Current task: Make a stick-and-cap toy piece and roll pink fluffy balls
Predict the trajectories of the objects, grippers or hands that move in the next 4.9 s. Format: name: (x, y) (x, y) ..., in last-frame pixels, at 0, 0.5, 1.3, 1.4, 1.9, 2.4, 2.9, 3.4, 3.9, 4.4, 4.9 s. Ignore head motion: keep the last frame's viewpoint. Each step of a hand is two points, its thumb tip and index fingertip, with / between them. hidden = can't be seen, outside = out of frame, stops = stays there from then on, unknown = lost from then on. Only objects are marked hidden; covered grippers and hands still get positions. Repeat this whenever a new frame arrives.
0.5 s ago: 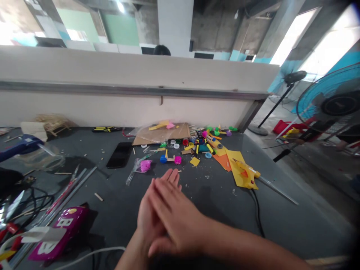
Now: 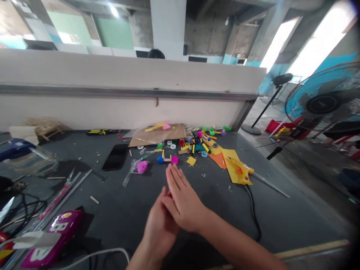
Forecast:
pink clay ball: hidden (171, 204) (168, 200) (167, 199) (166, 197) hidden hidden hidden hidden (166, 177) (166, 174)
right hand: (156, 214)/(160, 179) (160, 220)/(162, 173) (148, 211)/(149, 175) (146, 220)/(146, 181) (158, 206)/(156, 178) (160, 210)/(160, 180) (155, 207)/(158, 173) (148, 231)/(151, 183) (144, 216)/(149, 170) (174, 161)/(171, 140) (161, 181)/(160, 169)

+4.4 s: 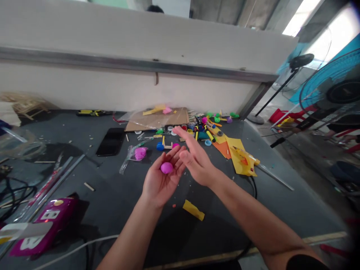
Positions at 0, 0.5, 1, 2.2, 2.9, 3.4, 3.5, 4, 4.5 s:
pink clay ball: (166, 168) (167, 165) (171, 161) (174, 161) (173, 160) (172, 160) (171, 161) (173, 160) (175, 161)
left hand: (168, 154)/(179, 146) (147, 152)/(161, 145) (170, 159)/(173, 160) (169, 158)/(173, 156) (171, 158)/(174, 156) (171, 158)/(171, 156) (171, 159)/(171, 157) (173, 160)/(173, 155) (173, 160)/(174, 156)
right hand: (178, 153)/(175, 126) (161, 174)/(160, 159) (168, 168)/(162, 155) (166, 169)/(164, 158) (167, 167)/(165, 156) (166, 170)/(164, 155) (167, 171)/(163, 156) (169, 166)/(165, 156) (167, 168)/(168, 156)

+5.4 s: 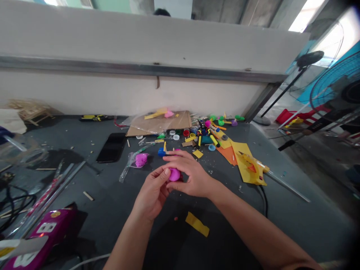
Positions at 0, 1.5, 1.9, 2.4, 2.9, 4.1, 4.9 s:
right hand: (166, 190)/(163, 168) (169, 178)/(166, 168) (169, 177)/(166, 166) (168, 185)/(165, 167) (170, 177)/(166, 163) (172, 175)/(169, 164) (172, 175)/(168, 165)

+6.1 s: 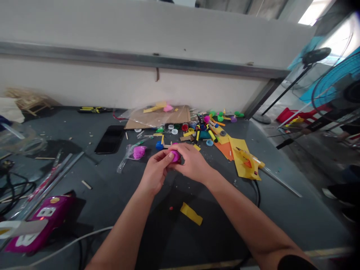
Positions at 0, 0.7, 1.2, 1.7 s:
pink clay ball: (175, 156) (180, 148) (159, 162) hidden
left hand: (174, 154)/(175, 153) (165, 149)/(173, 148) (161, 149)/(167, 145) (140, 148)/(156, 142)
right hand: (170, 164)/(168, 150) (175, 154)/(173, 144) (144, 169)/(147, 135) (135, 187)/(134, 154)

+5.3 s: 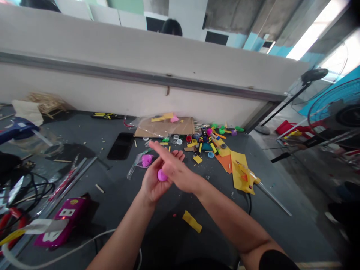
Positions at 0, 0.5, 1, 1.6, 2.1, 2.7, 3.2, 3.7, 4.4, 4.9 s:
pink clay ball: hidden hidden (163, 172) (162, 170) (165, 165) (162, 170) (164, 172) (165, 172) (165, 168) (167, 167)

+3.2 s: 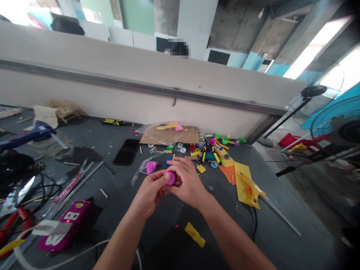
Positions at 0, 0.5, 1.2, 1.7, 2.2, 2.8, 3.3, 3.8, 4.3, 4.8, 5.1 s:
pink clay ball: (170, 178) (171, 178) (172, 174) (173, 174) (173, 172) (176, 173) stops
right hand: (165, 186)/(165, 172) (165, 185)/(165, 172) (166, 180)/(166, 171) (166, 182)/(167, 168) (167, 179)/(167, 166) (169, 183)/(171, 165) (169, 184)/(172, 169) (169, 184)/(170, 168) (168, 183)/(171, 168) (171, 183)/(173, 170) (171, 181)/(173, 169)

